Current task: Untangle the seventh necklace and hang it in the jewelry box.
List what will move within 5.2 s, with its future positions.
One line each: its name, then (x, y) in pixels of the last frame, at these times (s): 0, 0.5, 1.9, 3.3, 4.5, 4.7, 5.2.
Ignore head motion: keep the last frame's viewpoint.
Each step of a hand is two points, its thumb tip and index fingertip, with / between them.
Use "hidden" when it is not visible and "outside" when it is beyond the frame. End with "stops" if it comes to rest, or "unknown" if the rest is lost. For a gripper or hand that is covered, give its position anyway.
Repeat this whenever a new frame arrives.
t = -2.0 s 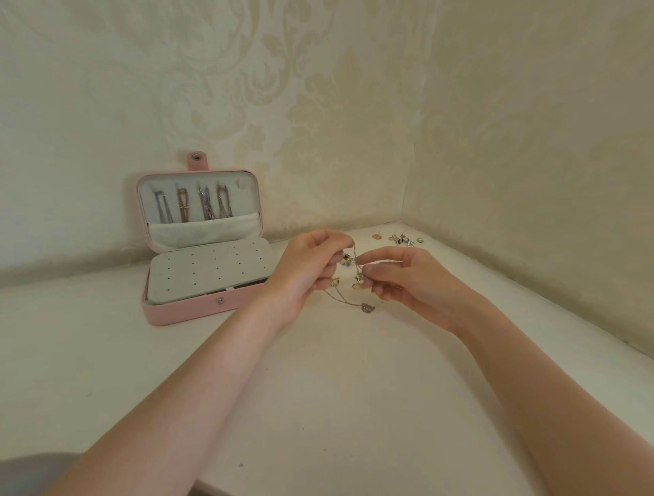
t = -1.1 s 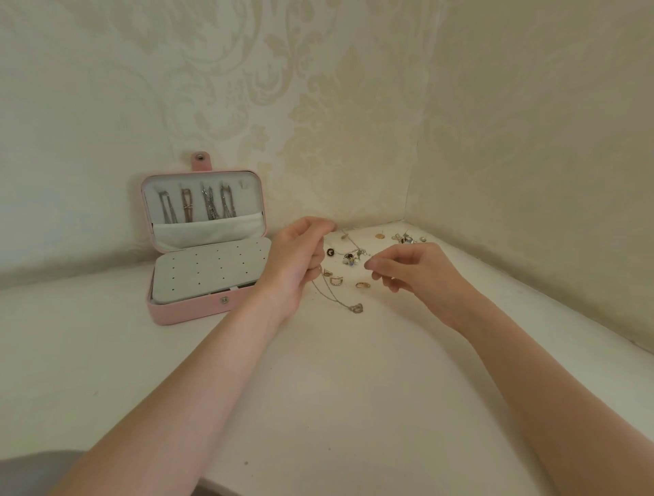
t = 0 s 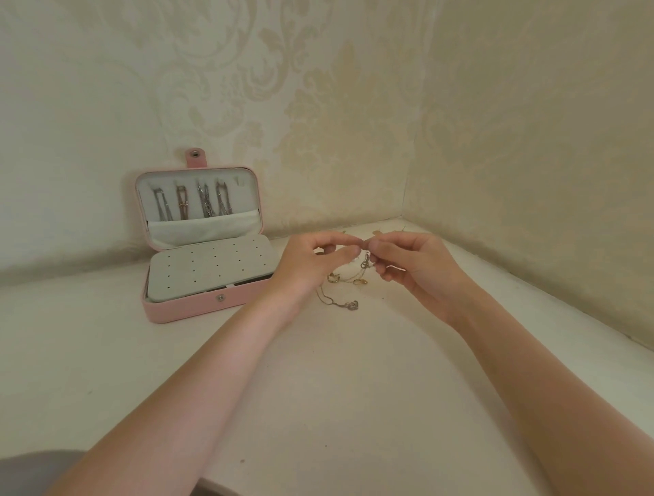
thin silver pendant necklace: (347, 280) (340, 277) (356, 291) (363, 287) (377, 271) (377, 261) (393, 272)
left hand: (361, 246)/(366, 243) (357, 246)/(360, 249) (374, 265)/(374, 274) (362, 274)/(369, 281) (375, 271)/(379, 280) (369, 265)/(371, 272) (356, 243)/(361, 249)
right hand: (369, 247)/(361, 251) (364, 251)/(363, 248) (370, 270)/(369, 281) (379, 264)/(380, 254) (413, 216)/(421, 216) (415, 216)/(419, 208) (407, 213)/(409, 199)

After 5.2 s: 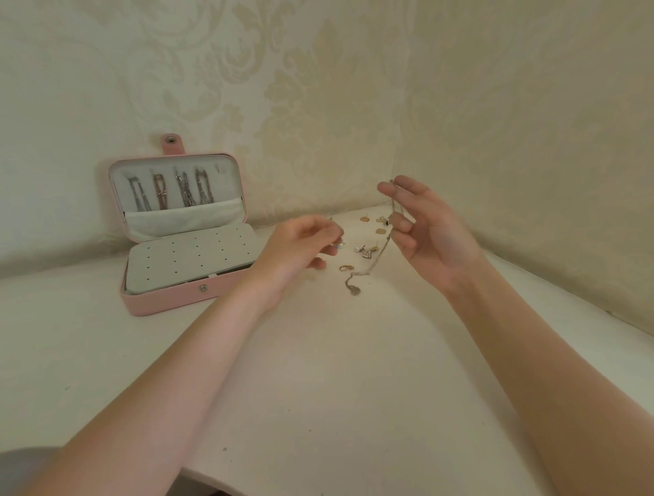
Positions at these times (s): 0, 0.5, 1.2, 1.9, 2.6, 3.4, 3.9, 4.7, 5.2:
thin silver pendant necklace: (378, 256) (362, 257) (352, 277) (354, 283) (353, 279) (350, 272) (349, 277) stops
left hand: (340, 228)/(345, 234) (369, 249)/(373, 242) (348, 245)/(347, 244) (346, 264)/(351, 247) (346, 257)/(350, 251) (348, 248)/(348, 250) (348, 249)/(342, 251) (340, 244)/(343, 245) (353, 252)/(346, 235)
right hand: (390, 195)/(392, 181) (363, 201)/(361, 187) (351, 249)/(352, 253) (346, 266)/(350, 263) (348, 260)/(351, 258) (344, 243)/(347, 249) (342, 245)/(342, 246) (350, 250)/(360, 233) (354, 248)/(361, 230)

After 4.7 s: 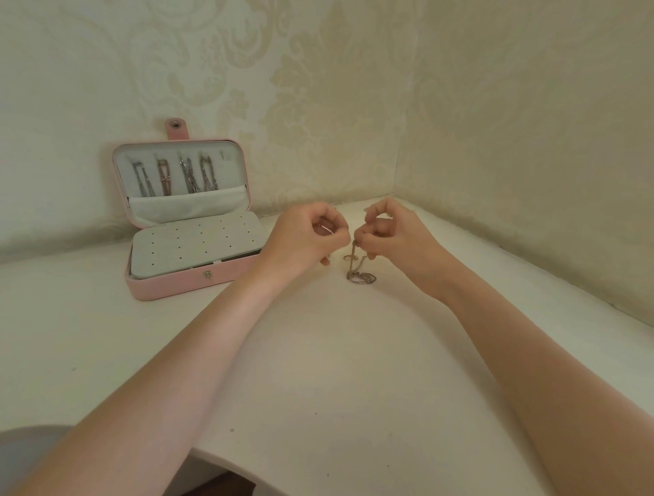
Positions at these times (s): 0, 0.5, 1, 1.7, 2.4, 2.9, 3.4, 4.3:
left hand: (346, 233)/(349, 234) (358, 241)/(352, 224) (351, 224)/(340, 211) (346, 235)/(337, 217) (348, 244)/(339, 226) (356, 251)/(345, 229) (359, 246)/(365, 236) (355, 238)/(360, 241)
right hand: (356, 239)/(366, 221) (359, 237)/(367, 219) (359, 223)/(367, 202) (352, 235)/(361, 215) (353, 247)/(355, 223) (350, 254)/(352, 236) (359, 247)/(368, 226) (357, 243)/(379, 237)

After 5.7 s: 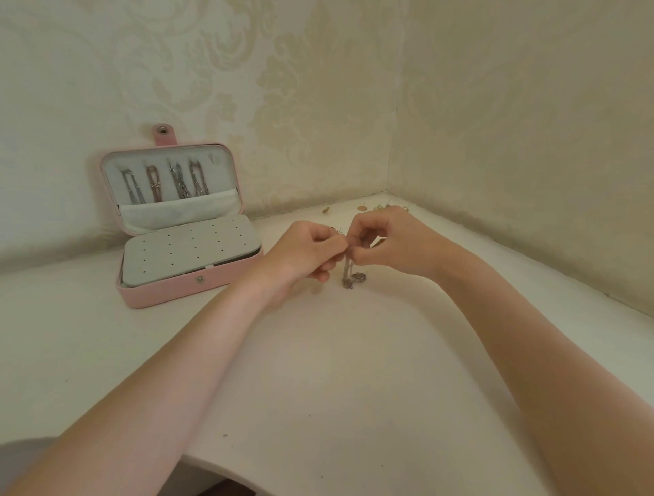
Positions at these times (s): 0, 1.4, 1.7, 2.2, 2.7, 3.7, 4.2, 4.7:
thin silver pendant necklace: (349, 272) (353, 272) (351, 264) (346, 262) (365, 255) (355, 245) (352, 239) (343, 230)
left hand: (340, 246)/(345, 257) (346, 253)/(343, 253) (343, 236)/(343, 240) (338, 234)/(333, 228) (346, 232)/(355, 232) (350, 233)/(354, 235) (333, 202)/(329, 207) (330, 192)/(328, 195)
right hand: (350, 257)/(354, 255) (346, 242)/(353, 246) (347, 238)/(349, 240) (349, 237)/(353, 241) (358, 217)/(363, 226) (371, 205)/(376, 213) (355, 219)/(365, 225) (345, 224)/(345, 226)

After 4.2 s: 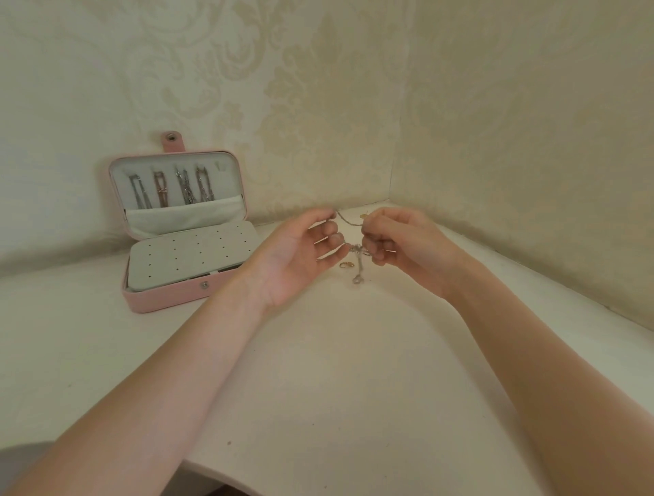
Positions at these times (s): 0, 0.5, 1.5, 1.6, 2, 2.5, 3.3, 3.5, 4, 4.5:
thin silver pendant necklace: (357, 248) (348, 239) (368, 258) (368, 257) (374, 225) (369, 253) (365, 275) (365, 275) (358, 262) (338, 208)
left hand: (338, 211)/(334, 216) (336, 201)/(334, 204) (373, 274)/(383, 278) (370, 276)/(378, 280) (344, 253)/(356, 259) (320, 248)/(333, 237) (347, 241)/(354, 238) (347, 239)/(360, 238) (326, 211)/(336, 208) (306, 126)/(318, 120)
right hand: (360, 228)/(370, 235) (350, 233)/(349, 235) (370, 206)/(353, 210) (377, 204)/(360, 207) (410, 204)/(397, 205) (391, 228)/(378, 241) (354, 249)/(353, 255) (357, 258)/(358, 262) (364, 234)/(370, 235) (370, 232)/(371, 230)

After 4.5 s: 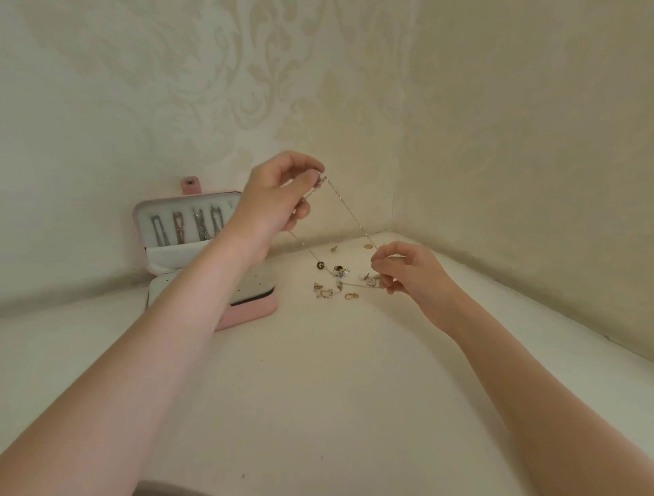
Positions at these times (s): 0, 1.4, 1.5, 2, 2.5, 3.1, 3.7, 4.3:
thin silver pendant necklace: (342, 245) (308, 265) (286, 263) (252, 245) (257, 269) (266, 244) (244, 222) (212, 156)
left hand: (313, 175)/(323, 171) (281, 170)/(294, 165) (251, 179)/(263, 175) (252, 182)/(264, 179) (212, 265)/(221, 269) (244, 192)/(248, 183) (197, 175)/(208, 197) (227, 172)/(238, 177)
right hand: (373, 266)/(374, 265) (315, 299)/(310, 313) (320, 280)/(314, 305) (221, 291)/(221, 266) (213, 136)/(208, 232) (213, 178)/(222, 192) (244, 181)/(239, 185) (183, 60)/(184, 71)

